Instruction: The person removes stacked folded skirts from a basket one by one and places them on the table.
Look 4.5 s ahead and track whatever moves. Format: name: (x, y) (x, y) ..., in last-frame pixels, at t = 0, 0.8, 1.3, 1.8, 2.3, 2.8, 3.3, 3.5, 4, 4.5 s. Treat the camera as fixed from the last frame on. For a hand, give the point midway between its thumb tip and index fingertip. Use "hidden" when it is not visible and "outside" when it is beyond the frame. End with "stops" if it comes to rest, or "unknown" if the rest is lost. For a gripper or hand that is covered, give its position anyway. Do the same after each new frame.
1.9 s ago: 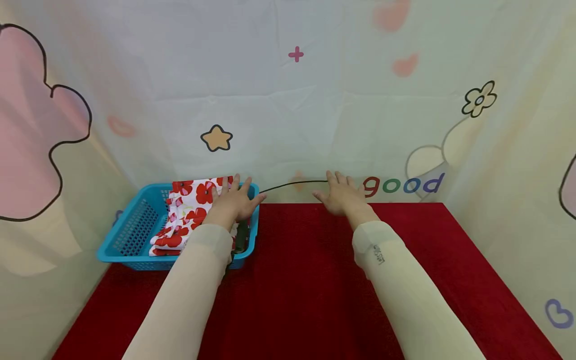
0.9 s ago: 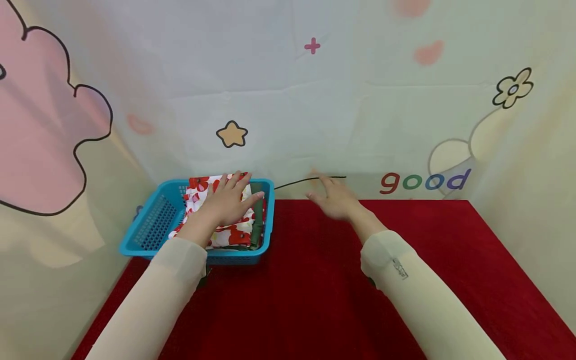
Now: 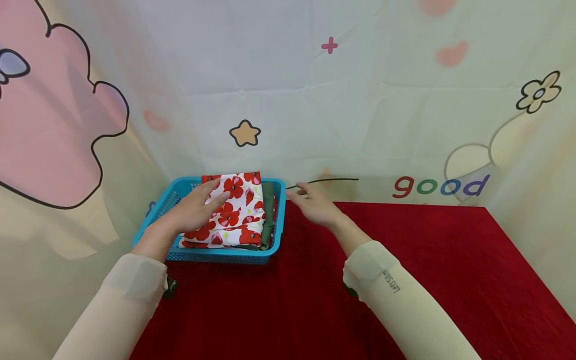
folded white skirt with red flowers: (229, 211) (229, 211) (227, 210) (222, 210) (222, 209) (220, 210) (219, 210) (218, 210) (216, 205) (220, 202)
left hand: (233, 188) (213, 195) (213, 205) (211, 210) (208, 212) (208, 216) (209, 212) (208, 208) (205, 198) (207, 191)
right hand: (294, 187) (266, 193) (257, 199) (260, 198) (256, 203) (254, 208) (248, 206) (248, 204) (250, 199) (252, 195)

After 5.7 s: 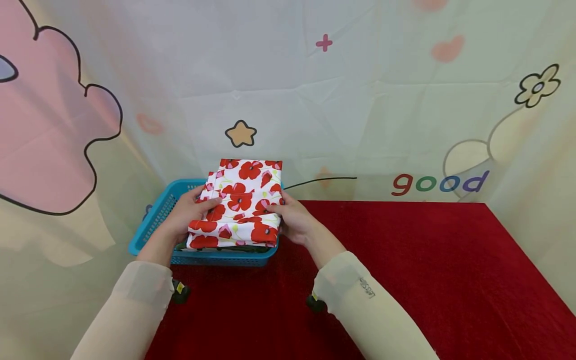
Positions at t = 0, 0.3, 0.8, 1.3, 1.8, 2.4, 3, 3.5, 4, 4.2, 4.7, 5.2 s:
folded white skirt with red flowers: (239, 203) (247, 204) (262, 205) (278, 206) (298, 210) (318, 214) (329, 214) (337, 215) (344, 218) (346, 218) (348, 220) (346, 227)
left hand: (225, 190) (232, 189) (245, 190) (256, 192) (273, 197) (291, 200) (301, 201) (311, 201) (318, 204) (317, 206) (321, 214) (321, 219)
right hand: (271, 193) (276, 194) (290, 194) (306, 196) (325, 197) (346, 200) (356, 200) (365, 202) (370, 202) (372, 202) (375, 206) (373, 211)

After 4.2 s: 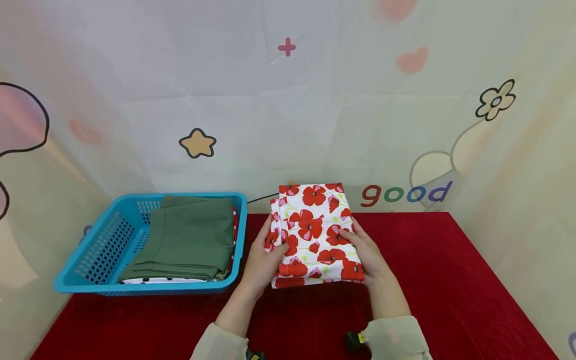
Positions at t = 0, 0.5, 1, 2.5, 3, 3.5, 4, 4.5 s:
folded white skirt with red flowers: (314, 234) (317, 236) (315, 242) (320, 252) stops
left hand: (284, 223) (288, 230) (289, 235) (292, 242) (306, 253) (303, 259) stops
right hand: (341, 216) (345, 220) (343, 225) (349, 231) stops

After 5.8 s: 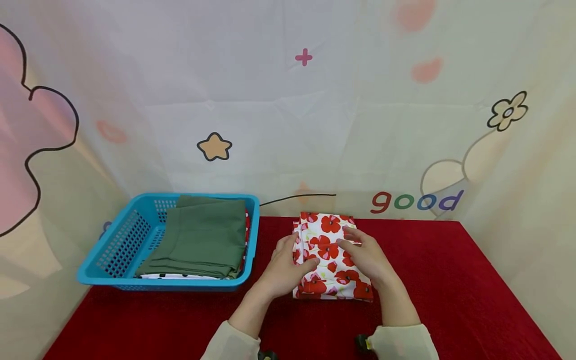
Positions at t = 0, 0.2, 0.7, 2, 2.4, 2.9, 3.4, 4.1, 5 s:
left hand: (310, 241) (307, 237) (300, 235) (241, 221) unknown
right hand: (339, 230) (336, 230) (327, 225) (291, 222) (275, 220) (259, 217) (248, 215) (233, 220) (229, 228)

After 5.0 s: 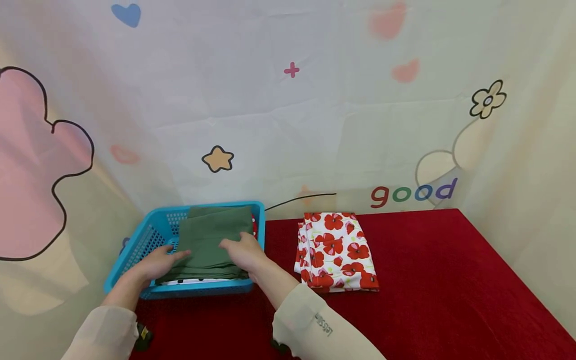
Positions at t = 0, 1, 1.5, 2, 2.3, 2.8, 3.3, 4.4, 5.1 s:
folded dark green skirt: (210, 243) (202, 243) (202, 244) (200, 244) (199, 243) (196, 243) (196, 242) (196, 237) (197, 230)
left hand: (192, 241) (181, 248) (185, 240) (185, 237) (185, 236) (194, 240) (186, 230) (193, 229) (188, 216)
right hand: (238, 233) (236, 233) (241, 230) (244, 232) (236, 239) (234, 237) (234, 232) (230, 229) (231, 222)

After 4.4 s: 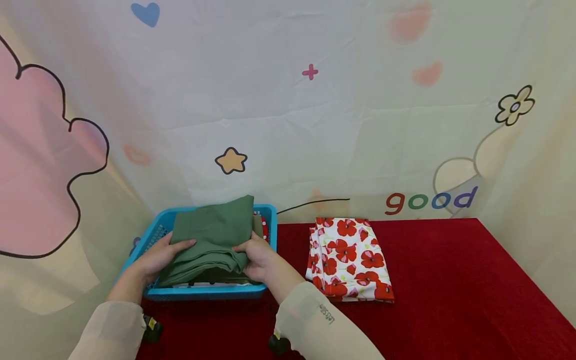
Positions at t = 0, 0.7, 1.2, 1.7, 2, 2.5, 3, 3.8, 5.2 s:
folded dark green skirt: (209, 240) (210, 232) (218, 229) (227, 224) (232, 224) (241, 222) (255, 222) (277, 221) (331, 233)
left hand: (205, 231) (200, 218) (206, 215) (215, 218) (219, 221) (224, 216) (235, 214) (252, 209) (302, 217)
right hand: (242, 232) (243, 225) (250, 222) (254, 216) (257, 216) (270, 220) (286, 218) (309, 214) (359, 223)

